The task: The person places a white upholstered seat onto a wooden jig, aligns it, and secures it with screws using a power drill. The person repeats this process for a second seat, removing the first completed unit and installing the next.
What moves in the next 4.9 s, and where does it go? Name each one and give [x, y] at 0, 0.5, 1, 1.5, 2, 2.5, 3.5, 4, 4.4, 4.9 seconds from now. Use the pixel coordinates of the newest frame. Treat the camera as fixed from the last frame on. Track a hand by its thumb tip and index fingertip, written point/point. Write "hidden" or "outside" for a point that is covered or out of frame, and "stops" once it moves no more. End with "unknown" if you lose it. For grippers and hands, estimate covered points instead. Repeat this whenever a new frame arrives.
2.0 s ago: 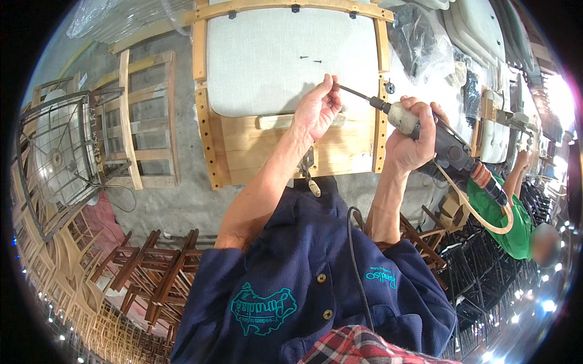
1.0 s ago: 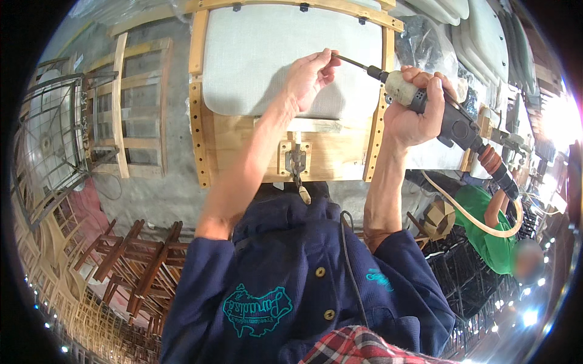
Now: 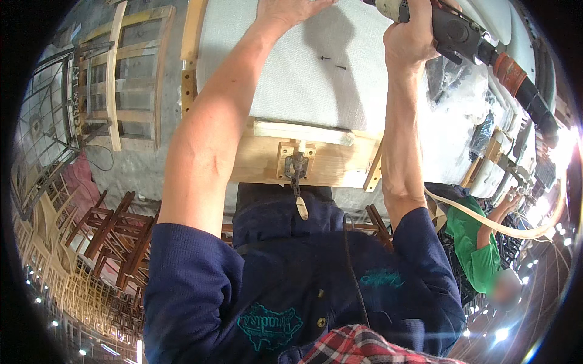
pneumatic power drill with hose: [446, 29] [442, 12] [447, 2] [447, 1] outside [447, 3] outside outside outside outside

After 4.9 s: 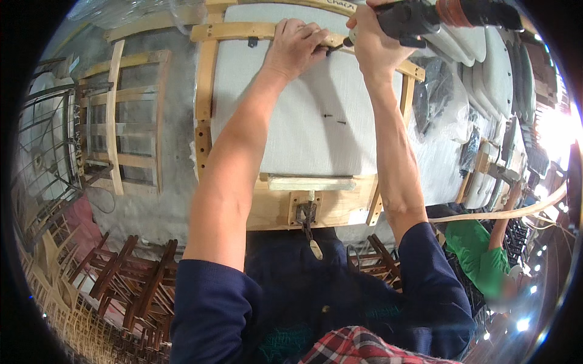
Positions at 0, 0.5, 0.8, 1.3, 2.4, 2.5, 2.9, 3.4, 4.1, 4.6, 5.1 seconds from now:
pneumatic power drill with hose: [403, 20] [405, 24] [405, 27] [399, 23] [398, 23] [398, 24] [399, 26] [463, 144] [456, 179] [463, 189] [470, 184]
small black screw: [328, 116] [328, 116] [328, 116] [328, 116] [328, 116] [328, 116] [328, 116] [328, 116] [353, 111] [373, 107] [385, 104]
left hand: [320, 50]/[328, 35] [320, 52]/[330, 33] [321, 51]/[330, 33] [320, 50]/[330, 33] [321, 50]/[329, 33] [321, 50]/[330, 32] [321, 49]/[331, 32] [325, 43]/[324, 26] [325, 117]/[324, 109] [357, 96]/[361, 95] [374, 97]/[377, 92]
right hand: [364, 7]/[368, 5] [363, 10]/[367, 6] [363, 12]/[367, 6] [358, 11]/[361, 8] [358, 12]/[361, 8] [359, 12]/[361, 9] [362, 16]/[356, 20] [427, 108]/[433, 102] [434, 147]/[450, 141] [461, 167]/[472, 154] [472, 166]/[479, 154]

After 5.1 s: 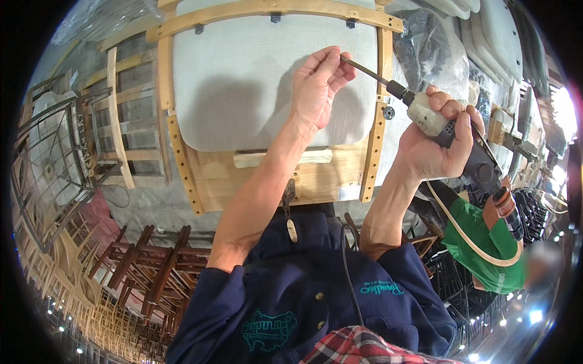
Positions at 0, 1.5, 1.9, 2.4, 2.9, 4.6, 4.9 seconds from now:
pneumatic power drill with hose: [465, 147] [450, 41] [454, 32] [449, 34] [453, 34] [428, 16] [427, 12]
small black screw: [342, 57] [355, 20] [354, 20] [349, 21] stops
left hand: [333, 53]/[340, 48] [349, 26]/[348, 6] stops
right hand: [465, 122]/[473, 107] [416, 12]/[415, 10] [406, 11]/[404, 10] [421, 13]/[416, 12] [419, 9]/[414, 10] [386, 4]/[381, 9] [389, 2]/[383, 7]

